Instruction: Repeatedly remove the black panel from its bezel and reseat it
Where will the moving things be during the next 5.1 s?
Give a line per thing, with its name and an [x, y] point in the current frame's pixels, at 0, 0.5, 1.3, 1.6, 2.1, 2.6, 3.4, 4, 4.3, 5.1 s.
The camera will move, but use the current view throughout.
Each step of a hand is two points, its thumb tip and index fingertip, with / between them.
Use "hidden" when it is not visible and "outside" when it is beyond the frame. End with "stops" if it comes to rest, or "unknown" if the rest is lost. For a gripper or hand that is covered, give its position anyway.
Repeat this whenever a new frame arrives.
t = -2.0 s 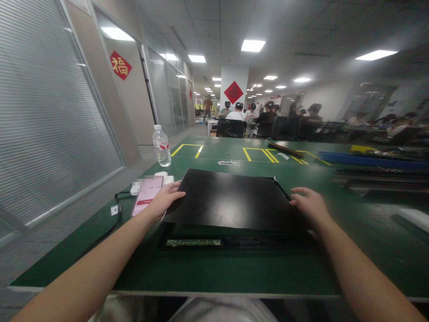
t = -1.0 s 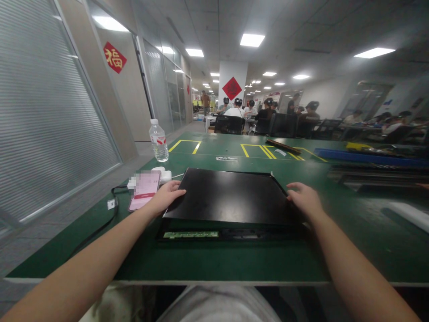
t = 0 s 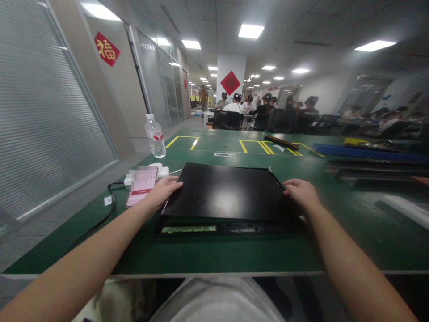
left hand: [187, 184]/[183, 180] [187, 186]/[182, 180] [186, 190]/[183, 188] [186, 193]/[182, 189] [186, 193]/[182, 189] [186, 193]/[185, 176] [180, 225]/[196, 197] [177, 225]/[197, 199] stops

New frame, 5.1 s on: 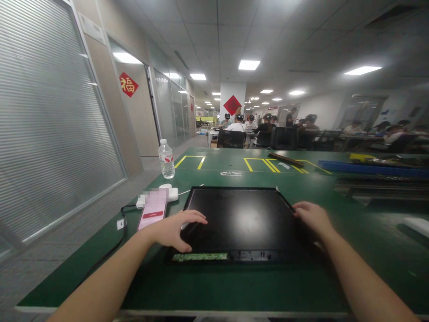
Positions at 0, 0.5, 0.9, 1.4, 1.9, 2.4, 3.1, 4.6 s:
left hand: [187, 253]/[207, 225] [188, 252]/[207, 226] [188, 250]/[208, 225] [193, 247]/[207, 225] [198, 225]/[201, 218] [188, 214]/[196, 210] [183, 216]/[195, 209] [186, 214]/[191, 212]
right hand: [299, 211]/[293, 209] [300, 211]/[294, 209] [299, 210]/[294, 209] [300, 211]/[294, 209] [300, 212]/[294, 209] [301, 212]/[294, 209] [300, 212]/[294, 209] [300, 220]/[289, 212]

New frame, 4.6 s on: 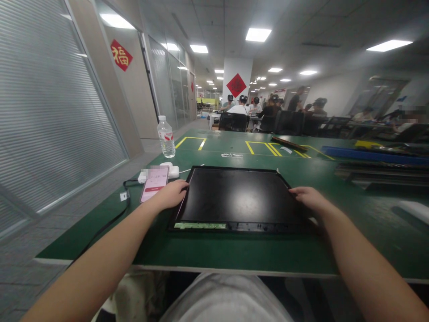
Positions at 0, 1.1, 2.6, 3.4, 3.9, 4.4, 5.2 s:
black flat panel: [237, 195] [238, 194] [238, 189] [238, 190] [238, 189] [237, 187] [238, 181]
left hand: [186, 190]/[191, 189] [186, 191]/[194, 185] [191, 183]/[188, 174] [191, 186]/[194, 176] [196, 180]/[196, 170] [197, 179]/[197, 167] [194, 176]/[193, 159]
right hand: [296, 199]/[287, 193] [295, 197]/[288, 193] [296, 196]/[288, 193] [295, 197]/[288, 193] [294, 196]/[287, 194] [294, 196]/[287, 193] [290, 182]/[289, 182]

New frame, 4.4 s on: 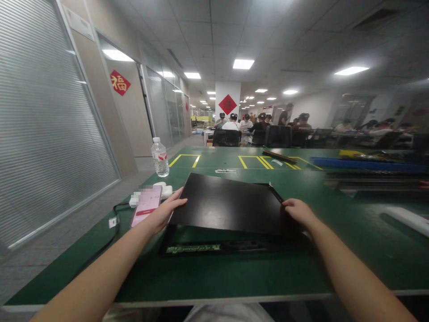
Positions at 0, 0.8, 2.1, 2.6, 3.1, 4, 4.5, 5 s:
black flat panel: [231, 204] [232, 198] hidden [305, 187] [302, 186] [299, 188] hidden hidden
left hand: [189, 199]/[190, 186] [187, 196]/[186, 179] [194, 223]/[198, 209] [195, 223]/[199, 210] stops
right hand: [288, 209]/[281, 206] [282, 196]/[281, 195] unknown

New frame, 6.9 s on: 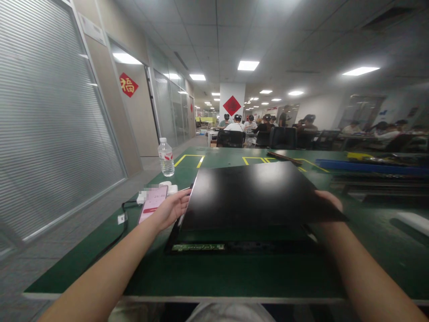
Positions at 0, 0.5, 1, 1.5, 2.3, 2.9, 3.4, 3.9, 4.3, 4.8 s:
black flat panel: [249, 196] [232, 194] [227, 194] [229, 199] [231, 201] [233, 203] [234, 203] stops
left hand: [189, 192]/[196, 191] [180, 188]/[186, 177] [177, 188]/[182, 173] [183, 190]/[187, 176] [186, 194]/[189, 183] [189, 196]/[193, 186] [191, 198]/[195, 188] [194, 202]/[197, 192] stops

